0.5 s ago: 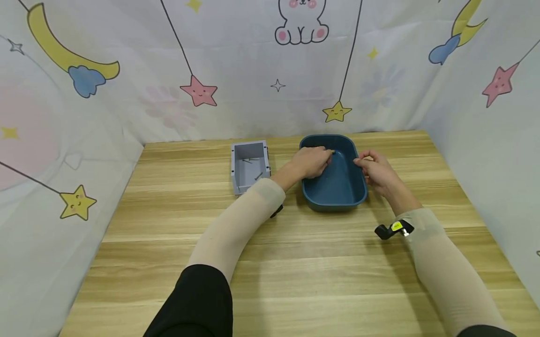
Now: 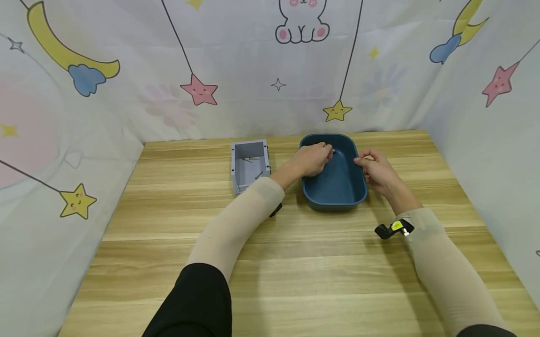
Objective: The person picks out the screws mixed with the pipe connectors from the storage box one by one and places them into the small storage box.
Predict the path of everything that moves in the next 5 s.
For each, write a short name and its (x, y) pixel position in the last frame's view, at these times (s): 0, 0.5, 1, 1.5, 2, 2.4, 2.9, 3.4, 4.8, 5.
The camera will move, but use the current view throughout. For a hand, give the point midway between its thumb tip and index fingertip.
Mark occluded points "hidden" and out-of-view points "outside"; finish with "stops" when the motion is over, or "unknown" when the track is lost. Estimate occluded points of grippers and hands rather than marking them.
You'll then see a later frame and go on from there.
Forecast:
small dark screw: hidden hidden hidden hidden (332, 153) (330, 152) (325, 152) (321, 151) (307, 145) (304, 144)
left hand: (324, 160) (324, 156) (325, 153) (329, 155) (324, 153) (322, 153) (319, 152) (315, 150) (303, 146) (300, 145)

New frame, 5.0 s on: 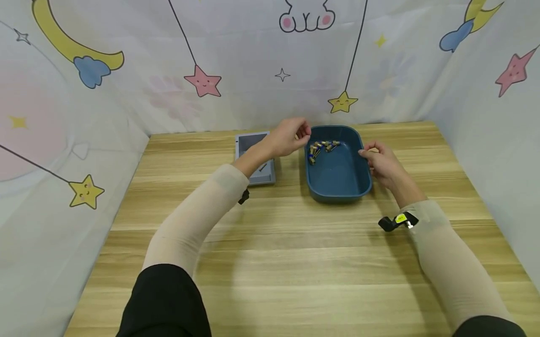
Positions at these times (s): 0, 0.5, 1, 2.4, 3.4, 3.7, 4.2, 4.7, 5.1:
small dark screw: (308, 137) (300, 135) (293, 134) (266, 136) (261, 143) (259, 146) (263, 157) stops
left hand: (304, 137) (296, 136) (290, 135) (262, 134) (258, 143) stops

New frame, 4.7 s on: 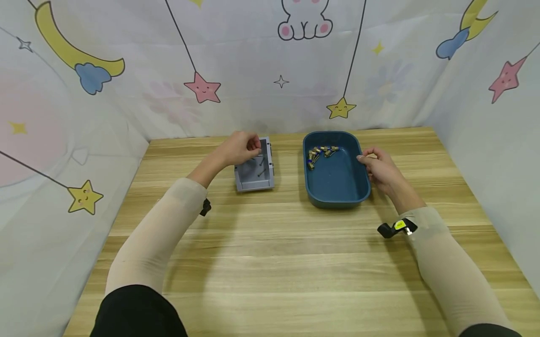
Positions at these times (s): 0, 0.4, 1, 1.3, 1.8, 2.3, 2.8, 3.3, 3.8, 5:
left hand: (256, 151) (257, 150) (264, 147) (270, 145) (284, 141) (294, 143) (307, 145) (315, 145) (322, 142) (335, 144)

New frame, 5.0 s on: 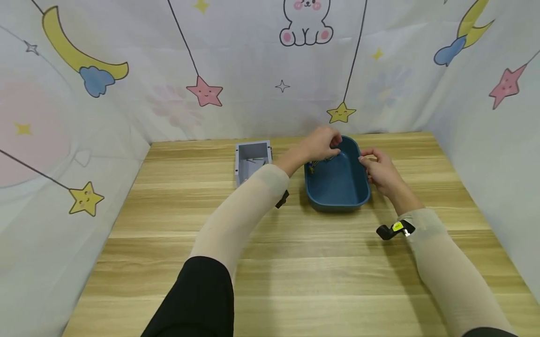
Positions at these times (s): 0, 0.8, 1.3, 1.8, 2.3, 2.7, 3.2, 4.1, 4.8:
small dark screw: hidden hidden hidden hidden hidden hidden hidden (344, 155) (338, 164)
left hand: (336, 148) (336, 154) (330, 157) (329, 160) (330, 161) (330, 161) (331, 163) stops

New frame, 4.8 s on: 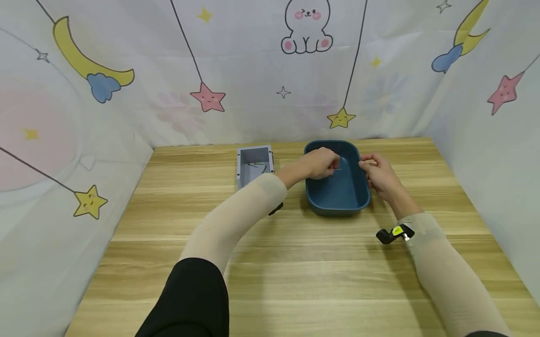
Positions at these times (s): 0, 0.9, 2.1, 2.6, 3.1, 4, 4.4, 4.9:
small dark screw: (338, 168) (333, 169) (326, 168) (324, 167) (319, 166) (306, 160) (301, 159) (290, 161)
left hand: (329, 170) (326, 168) (320, 167) (317, 166) (312, 165) (299, 162) (292, 161) (283, 161)

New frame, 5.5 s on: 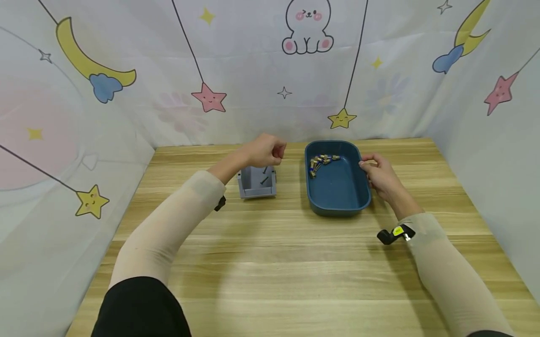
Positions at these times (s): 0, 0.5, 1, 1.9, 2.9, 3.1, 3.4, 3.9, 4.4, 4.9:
small dark screw: (281, 160) (273, 160) (268, 160) (258, 163) (254, 166) (254, 166) (254, 166) (254, 166) hidden hidden
left hand: (275, 159) (267, 160) (262, 158) (254, 160) (255, 157) (260, 155) (265, 152) (276, 150) (287, 151) (292, 153)

